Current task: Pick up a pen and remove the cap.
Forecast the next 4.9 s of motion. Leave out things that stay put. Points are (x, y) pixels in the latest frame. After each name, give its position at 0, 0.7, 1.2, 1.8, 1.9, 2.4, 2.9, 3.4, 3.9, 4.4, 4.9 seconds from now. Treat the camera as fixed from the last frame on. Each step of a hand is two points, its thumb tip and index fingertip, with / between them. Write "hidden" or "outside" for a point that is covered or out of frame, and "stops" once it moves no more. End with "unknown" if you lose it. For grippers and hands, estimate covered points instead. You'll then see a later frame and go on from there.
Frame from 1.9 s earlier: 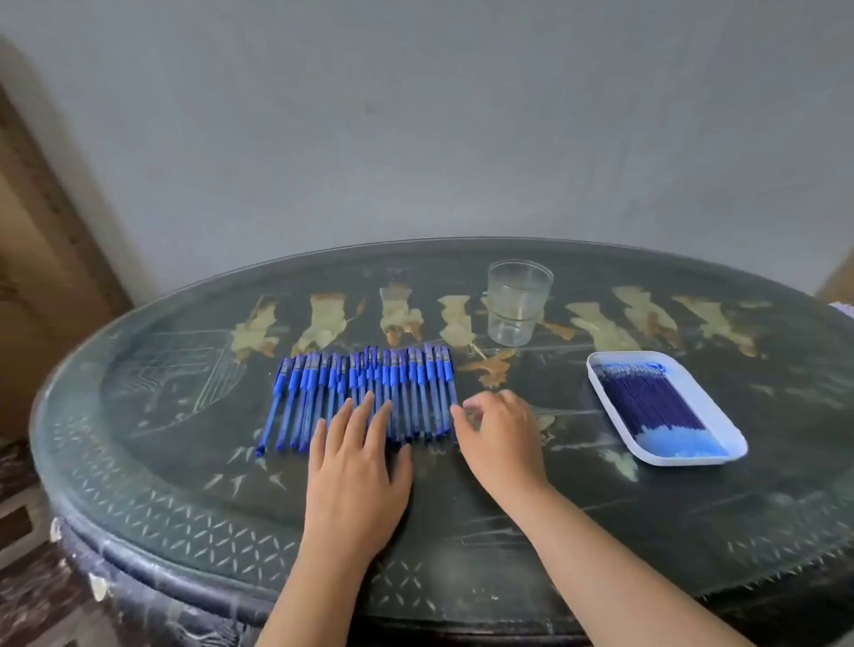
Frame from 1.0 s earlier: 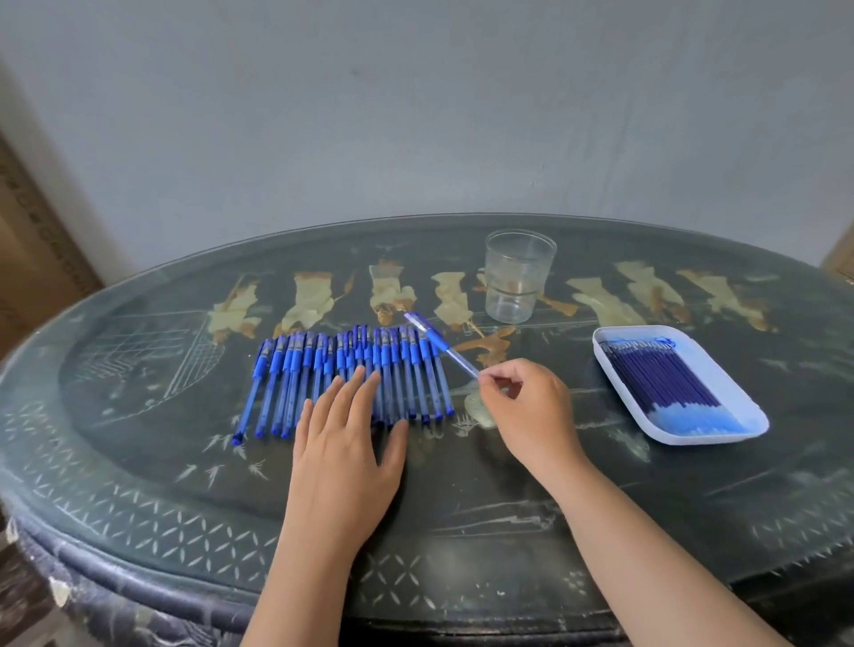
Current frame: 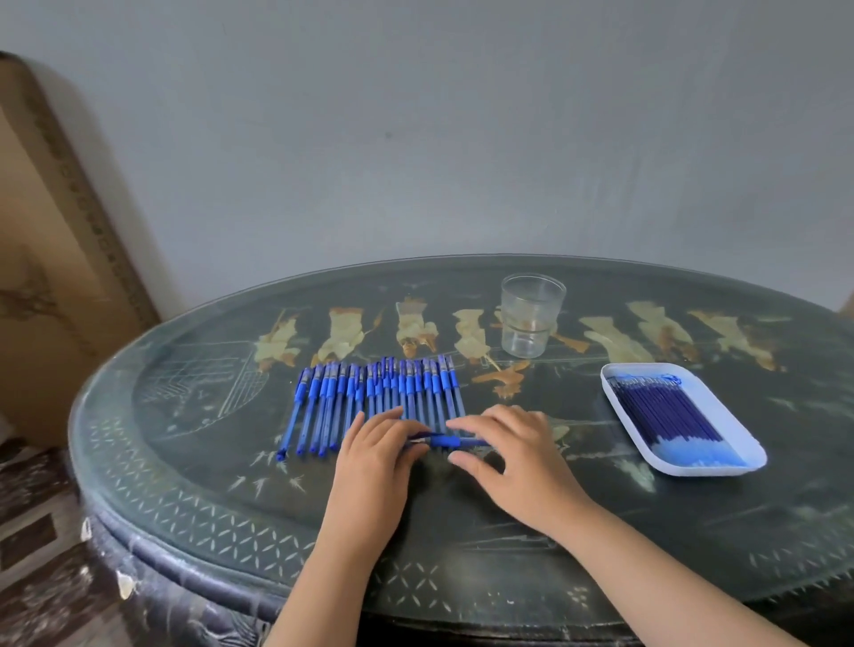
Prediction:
blue gel pen: (460, 442) (463, 448) (494, 423) (505, 447) (505, 447) (500, 449) (500, 444) (501, 442) (499, 444) (497, 437) (497, 434)
clear and blue pen cap: (416, 440) (425, 443) (433, 446) (454, 466) stops
small metal pen tip: hidden hidden (452, 418) (464, 441) (464, 441) (463, 444) (462, 442) (462, 437) (462, 442) (459, 435) (457, 435)
left hand: (418, 452)/(426, 439) (426, 446)/(428, 467) (429, 454)/(426, 451) (448, 471)/(440, 447) (453, 471)/(438, 439) (468, 447)/(467, 457) (465, 439)/(465, 448) (468, 451)/(462, 429) (463, 443)/(459, 443) (459, 438)/(458, 435) (457, 431)/(453, 439)
right hand: (451, 457)/(449, 431) (468, 446)/(472, 455) (492, 425)/(488, 428) (500, 451)/(494, 443) (499, 452)/(492, 443) (496, 447)/(492, 447) (496, 446)/(492, 441) (498, 445)/(491, 438) (493, 449)/(482, 433) (493, 437)/(480, 422) (493, 437)/(481, 421)

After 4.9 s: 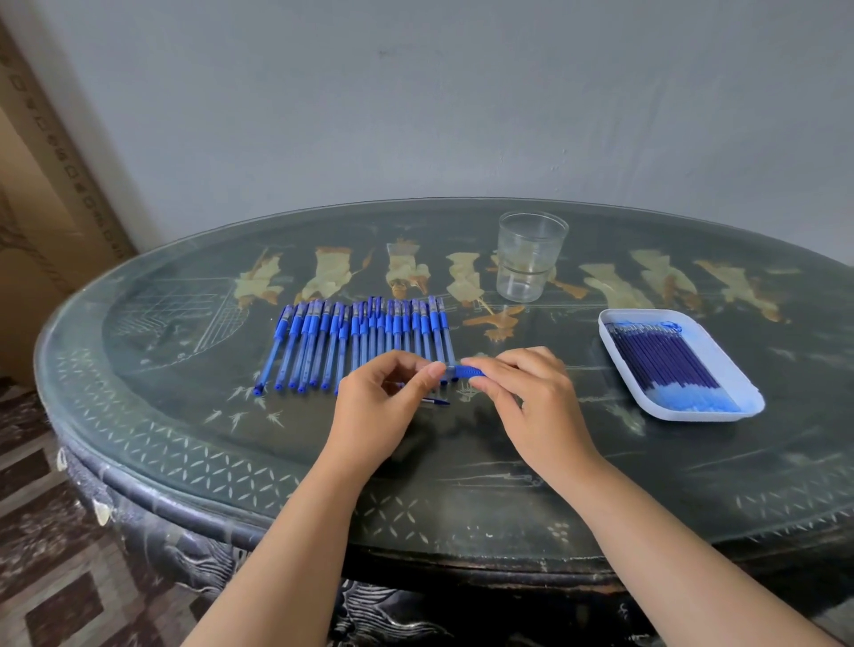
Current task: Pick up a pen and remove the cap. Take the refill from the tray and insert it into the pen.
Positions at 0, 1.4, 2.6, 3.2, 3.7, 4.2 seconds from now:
blue gel pen: (484, 374) (504, 373) (468, 365) (453, 353) (403, 330) (400, 334)
small metal pen tip: (442, 374) hidden hidden (423, 412) stops
blue pen refill: hidden hidden (510, 289) (595, 248) (584, 323) (575, 326)
left hand: (442, 369)/(438, 377) (429, 423)/(417, 412) (470, 392)/(465, 369) (453, 381)/(447, 361) (412, 352)/(400, 336) (408, 357)/(396, 341)
right hand: (480, 377)/(468, 361) (495, 369)/(484, 355) (525, 264)/(519, 267) (603, 234)/(601, 208) (594, 341)/(590, 335) (608, 354)/(590, 348)

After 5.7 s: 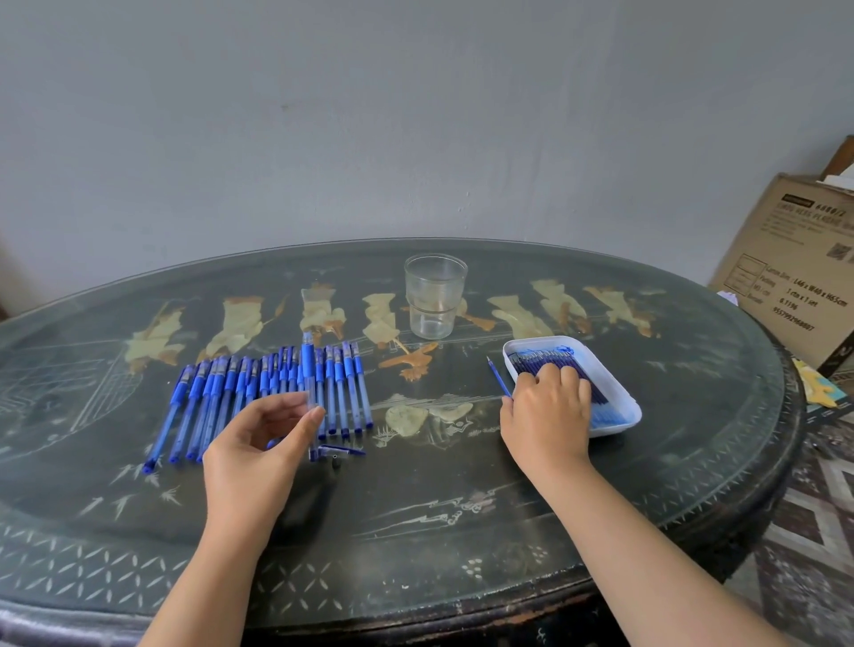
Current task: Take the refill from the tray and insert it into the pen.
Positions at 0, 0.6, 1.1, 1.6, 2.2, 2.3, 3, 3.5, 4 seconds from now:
blue gel pen: (311, 391) (311, 393) (313, 393) (319, 398) (320, 403) (322, 402) (325, 402) (320, 400) (315, 400)
dark blue pen refill: hidden hidden hidden (454, 312) (370, 280) (366, 278) (364, 282) (330, 330) (319, 381)
right hand: (524, 425)/(534, 421) (554, 398)/(546, 407) (549, 392)/(560, 400) (455, 328)/(450, 308) (360, 295)/(361, 291) (358, 295)/(357, 288) (357, 296)/(358, 290) (321, 347)/(323, 351) (465, 338)/(454, 342)

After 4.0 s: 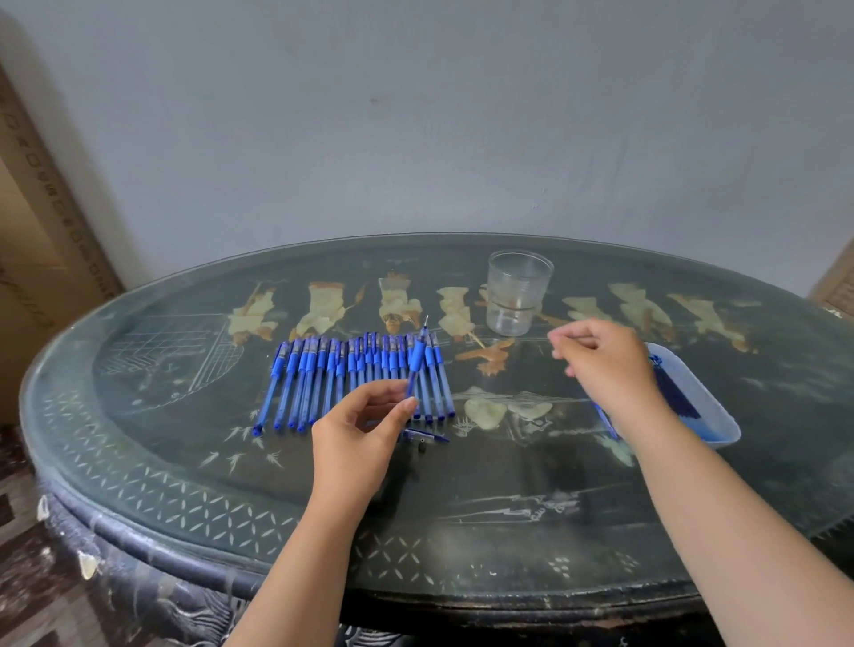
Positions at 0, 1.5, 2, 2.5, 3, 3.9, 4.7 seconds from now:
small metal pen tip: (422, 448) (462, 336) (438, 328) (437, 335) stops
right hand: (556, 338)/(546, 341) (461, 335)/(462, 328) (436, 337)/(429, 328) (437, 330)/(426, 323) (441, 333)/(431, 334) (428, 345)/(431, 350) (436, 344)/(428, 337)

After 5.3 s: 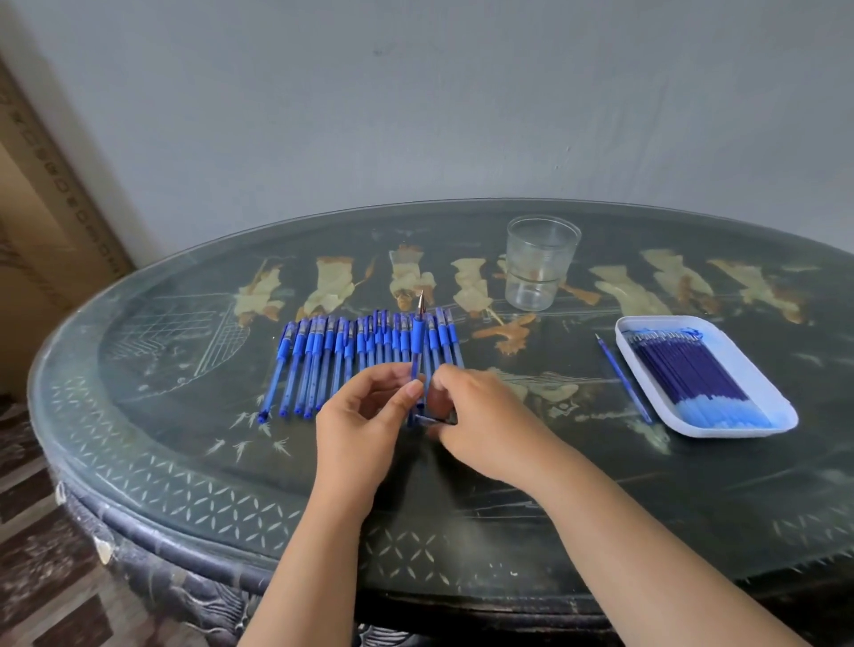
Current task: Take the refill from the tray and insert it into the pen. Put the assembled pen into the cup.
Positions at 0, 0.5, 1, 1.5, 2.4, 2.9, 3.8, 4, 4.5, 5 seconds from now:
blue gel pen: (415, 365) (429, 376) (436, 375) (434, 374) (564, 222) (549, 263) (542, 252) stops
clear and blue pen cap: (430, 420) (485, 279) (459, 313) (453, 315) (592, 179) (575, 225) (565, 211) stops
small metal pen tip: (420, 304) (451, 316) hidden hidden hidden hidden hidden hidden hidden hidden
blue gel pen: (456, 350) (456, 350) (456, 350) (456, 350) (456, 350) (456, 350) (457, 347) (467, 345) (497, 390) (530, 407)
clear and blue pen cap: (448, 316) (448, 316) (448, 316) (448, 316) (448, 316) (448, 316) (448, 315) (447, 314) (438, 378) (454, 402)
blue gel pen: (447, 351) (447, 351) (447, 351) (447, 351) (447, 351) (447, 351) (447, 351) (451, 352) (478, 356) (478, 356)
left hand: (416, 391)/(412, 372) (429, 398)/(427, 381) (433, 401)/(432, 384) (431, 403)/(428, 385) (404, 372)/(399, 352) (408, 373)/(404, 351) (408, 373)/(404, 349) (408, 374)/(404, 351) (434, 393)/(421, 350) (447, 407)/(451, 394)
right hand: (426, 425)/(429, 409) (491, 288)/(487, 261) (457, 325)/(450, 297) (451, 329)/(446, 300) (581, 201)/(593, 170) (566, 239)/(580, 209) (462, 361)/(465, 390) (473, 361)/(477, 389) (521, 400)/(515, 400) (493, 412)/(486, 388)

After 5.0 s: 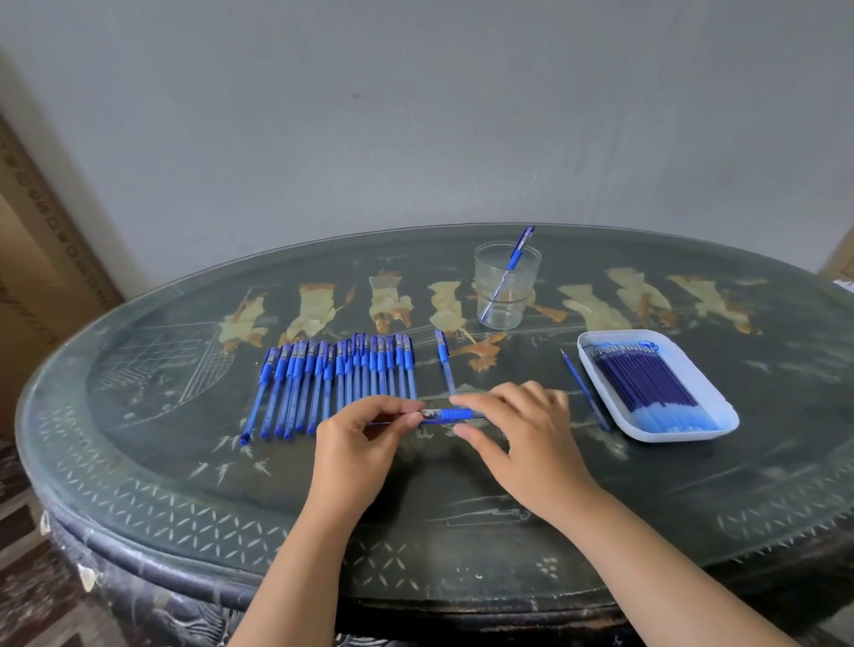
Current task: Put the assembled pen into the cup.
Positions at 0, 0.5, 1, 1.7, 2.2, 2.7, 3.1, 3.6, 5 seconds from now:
blue gel pen: (470, 415) (472, 426) (465, 431) (504, 408) (501, 429) (508, 421) (509, 420) (503, 424) (515, 415)
clear and blue pen cap: (422, 416) (428, 431) (425, 434) (434, 444) (449, 440) stops
small metal pen tip: hidden hidden hidden (458, 401) (454, 424) (455, 414) (456, 413) (453, 416) hidden
left hand: (418, 422)/(420, 410) (428, 431)/(432, 430) (425, 431)/(429, 439) (441, 459)/(443, 439) (448, 438)/(447, 412) (466, 426)/(456, 406) (464, 428)/(455, 400) (457, 422)/(455, 412) (441, 466)/(441, 451)
right hand: (459, 425)/(455, 403) (465, 423)/(455, 427) (472, 434)/(451, 426) (496, 414)/(488, 409) (480, 437)/(470, 427) (487, 427)/(474, 417) (487, 424)/(474, 413) (482, 427)/(471, 416) (495, 421)/(484, 403)

